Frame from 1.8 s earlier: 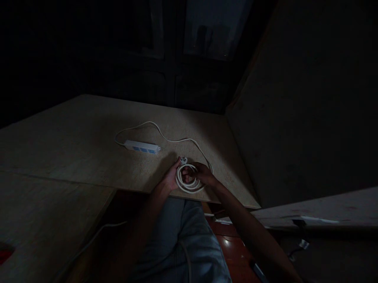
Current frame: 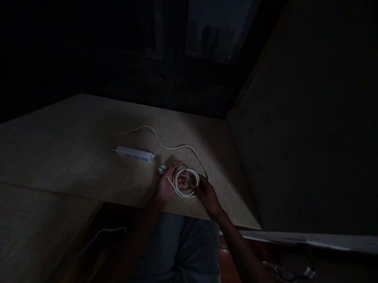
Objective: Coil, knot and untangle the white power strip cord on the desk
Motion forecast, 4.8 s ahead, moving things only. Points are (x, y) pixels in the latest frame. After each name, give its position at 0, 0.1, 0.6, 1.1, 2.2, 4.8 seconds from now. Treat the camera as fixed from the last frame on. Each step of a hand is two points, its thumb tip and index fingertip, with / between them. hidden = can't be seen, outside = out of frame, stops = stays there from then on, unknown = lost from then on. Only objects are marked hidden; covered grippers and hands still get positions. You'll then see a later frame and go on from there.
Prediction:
left hand: (172, 165)/(182, 162) (175, 166)/(182, 162) (169, 157)/(187, 165) (187, 166)/(186, 175) (182, 175)/(181, 175) (188, 164)/(189, 157)
right hand: (192, 186)/(193, 175) (191, 187)/(194, 173) (190, 195)/(195, 174) (189, 180)/(187, 166) (203, 178)/(205, 168) (190, 166)/(187, 152)

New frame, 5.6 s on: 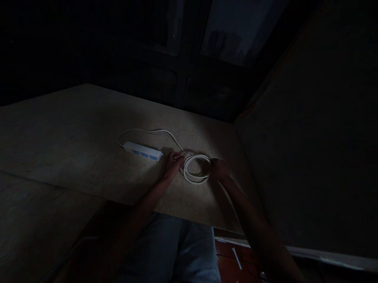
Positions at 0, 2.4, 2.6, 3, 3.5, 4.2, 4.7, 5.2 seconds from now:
white power strip with cord: (185, 162) hidden (165, 174) (164, 179) (165, 179) (174, 183) (175, 175) (178, 173)
right hand: (206, 164)/(209, 167) (198, 181)/(187, 187) (201, 172)/(186, 180) (187, 165)/(183, 165) (197, 196)/(194, 192) (187, 187)/(186, 175) (194, 175)/(196, 175) (199, 175)/(201, 178)

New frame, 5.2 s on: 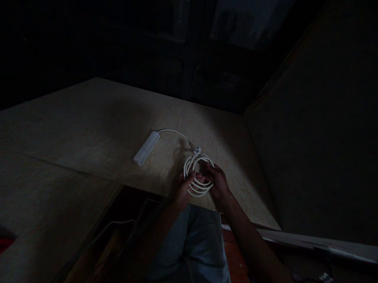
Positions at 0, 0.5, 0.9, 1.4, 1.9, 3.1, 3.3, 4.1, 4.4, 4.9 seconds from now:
white power strip with cord: (186, 163) (187, 165) (185, 167) (188, 162) (187, 165) (188, 169) (187, 169) (180, 173) (181, 169) (184, 157)
left hand: (196, 172)/(195, 170) (191, 162)/(190, 169) (184, 164)/(184, 170) (187, 167)/(191, 160) (188, 167)/(190, 171) (191, 167)/(185, 180) (190, 166)/(183, 179) unknown
right hand: (206, 164)/(208, 168) (207, 170)/(210, 173) (208, 175)/(212, 177) (209, 172)/(211, 174) (211, 172)/(213, 177) (212, 154)/(200, 163) (206, 145)/(198, 156) (195, 168)/(196, 166) (196, 170)/(194, 165) (201, 161)/(203, 158)

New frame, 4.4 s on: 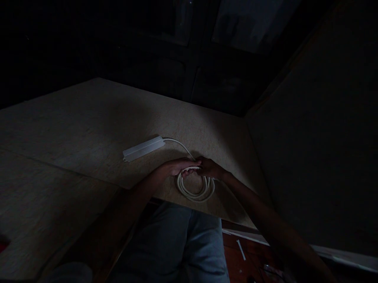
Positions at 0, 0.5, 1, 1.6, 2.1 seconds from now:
white power strip with cord: (182, 171) (185, 160) (187, 159) (191, 161) (192, 162)
left hand: (201, 164)/(198, 170) (192, 173)/(193, 164) (190, 161)/(193, 163) (192, 163)/(190, 166) (195, 164)/(196, 168)
right hand: (197, 173)/(195, 168) (202, 164)/(204, 161) (204, 167)/(206, 168) (209, 174)/(211, 175) (210, 174)/(211, 176)

